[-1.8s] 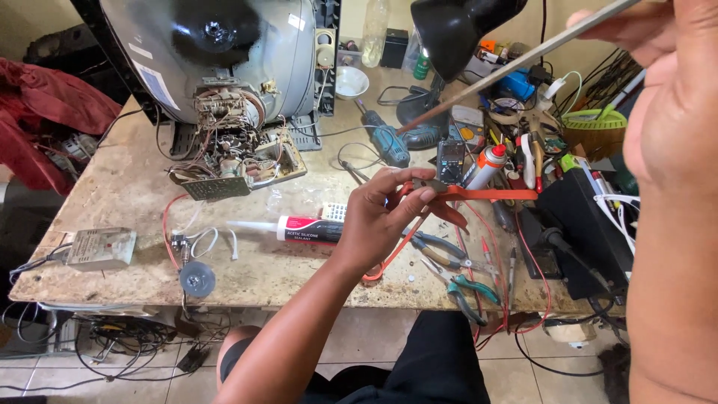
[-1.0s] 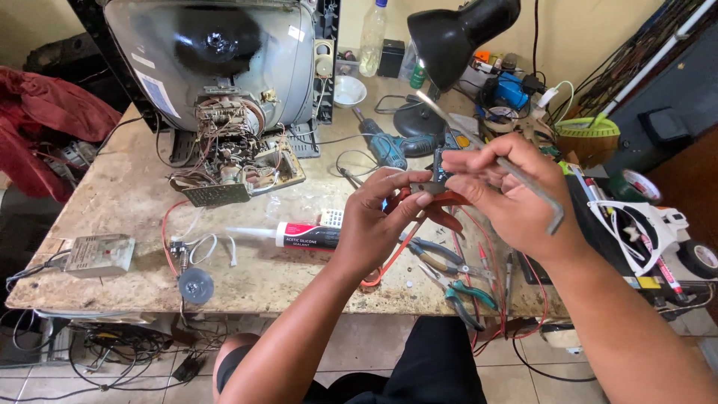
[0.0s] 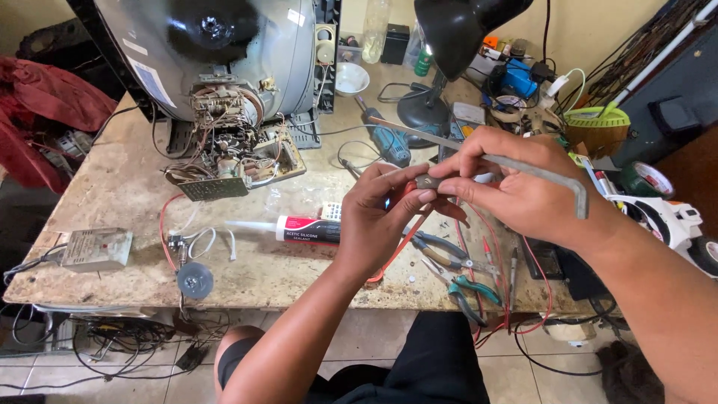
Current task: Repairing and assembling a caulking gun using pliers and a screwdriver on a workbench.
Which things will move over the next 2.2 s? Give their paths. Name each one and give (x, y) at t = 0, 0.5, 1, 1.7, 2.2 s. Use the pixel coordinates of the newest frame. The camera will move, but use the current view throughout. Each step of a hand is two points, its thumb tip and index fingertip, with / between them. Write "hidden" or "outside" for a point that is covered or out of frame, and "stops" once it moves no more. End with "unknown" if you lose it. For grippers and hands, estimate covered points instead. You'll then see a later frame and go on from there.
orange caulking gun frame: (420, 219) (414, 201) (418, 224) stops
L-shaped metal plunger rod: (488, 156) (489, 140) (480, 141) (474, 143) (470, 145)
left hand: (429, 194)/(424, 165) (430, 197)/(414, 155) (427, 204)/(391, 154) (421, 200)/(402, 174) (421, 194)/(419, 177)
right hand: (447, 187)/(466, 182) (441, 188)/(464, 166) (426, 198)/(458, 176) (427, 198)/(456, 178) (428, 196)/(449, 176)

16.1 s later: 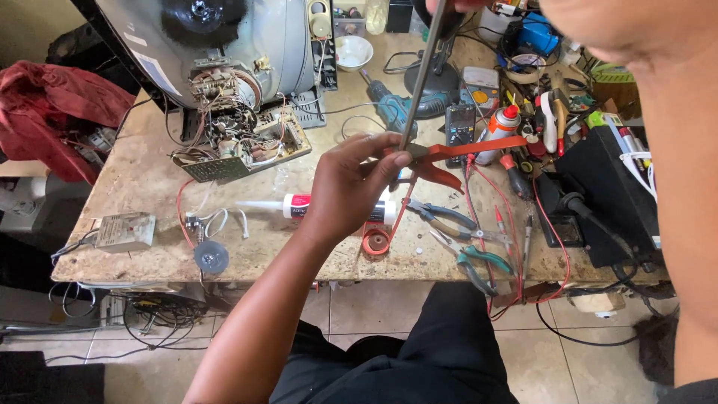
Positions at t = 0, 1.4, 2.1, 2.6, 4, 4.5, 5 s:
orange caulking gun frame: (413, 180) (402, 177) (416, 177) (422, 181) (423, 171) (466, 187) (449, 188)
L-shaped metal plunger rod: (426, 62) hidden hidden hidden hidden hidden (455, 190)
left hand: (408, 156)/(403, 135) (401, 153)/(403, 133) (411, 174)/(415, 150) (412, 163)/(408, 139) (383, 266)/(375, 233) (385, 259)/(347, 219) (418, 262)/(345, 184)
right hand: (445, 16)/(446, 5) (383, 226)/(392, 228) (405, 233)/(414, 247) (387, 229)/(395, 227) (389, 224)/(393, 223) (428, 210)/(424, 209) (429, 193)/(419, 187)

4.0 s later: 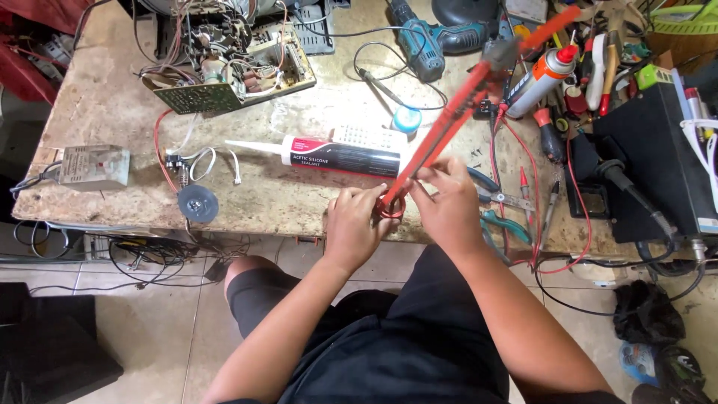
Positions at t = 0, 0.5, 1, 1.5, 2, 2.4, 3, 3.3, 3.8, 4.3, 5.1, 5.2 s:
orange caulking gun frame: (451, 118) (508, 142) (497, 143) (460, 158) (447, 157) (417, 180) (375, 151) (383, 122) (399, 120) (397, 115) (392, 101) (393, 104)
L-shaped metal plunger rod: hidden hidden (504, 146) (462, 164) (445, 156) hidden hidden hidden hidden (403, 133) (393, 122) (393, 125)
left hand: (391, 223)/(385, 186) (402, 220)/(361, 171) (451, 233)/(368, 127) (382, 199)/(345, 150) (392, 199)/(357, 151) (406, 217)/(411, 217) (371, 173)/(376, 172) (391, 135)/(386, 130) (410, 127)/(404, 108) (405, 96)/(375, 97) (397, 93)/(370, 92) (401, 94)/(367, 95)
right hand: (405, 179)/(410, 178) (454, 165)/(448, 164) (464, 146)/(451, 137) (421, 160)/(410, 157) (425, 152)/(414, 153) (442, 177)/(404, 159) (386, 161)/(369, 156) (393, 143)/(374, 129) (400, 143)/(386, 155) (448, 200)/(445, 197) (466, 219)/(484, 214) (466, 234)/(493, 226)

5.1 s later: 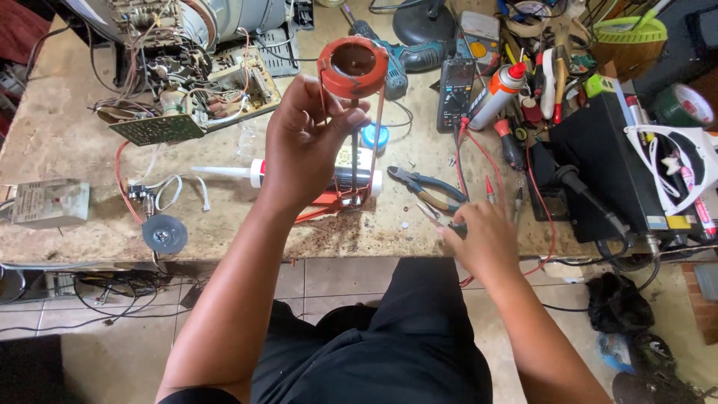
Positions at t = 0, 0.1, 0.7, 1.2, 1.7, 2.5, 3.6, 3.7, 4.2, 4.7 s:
orange caulking gun frame: (352, 126) (353, 129) (359, 129) (344, 167) (318, 237) (332, 261) (334, 264) (334, 264) (346, 272) (344, 269)
green-handled needle-nose pliers: (449, 223) (452, 231) (479, 210) (424, 200) (423, 198) (426, 200) (375, 225) (373, 229) (399, 235) (425, 240)
left hand: (356, 118)/(329, 119) (360, 119)/(326, 122) (362, 119)/(358, 94) (341, 169)/(343, 145) (311, 234)/(309, 224) (345, 254)/(343, 242) (353, 266)/(352, 254) (355, 267)/(354, 258) (362, 270)/(363, 265) (358, 270)/(360, 261)
right hand: (438, 230)/(456, 224) (440, 245)/(465, 235) (482, 236)/(501, 208) (438, 216)/(452, 200) (435, 207)/(450, 193) (442, 208)/(444, 187) (412, 240)/(431, 222) (410, 240)/(432, 225) (416, 251)/(444, 229) (445, 254)/(495, 238)

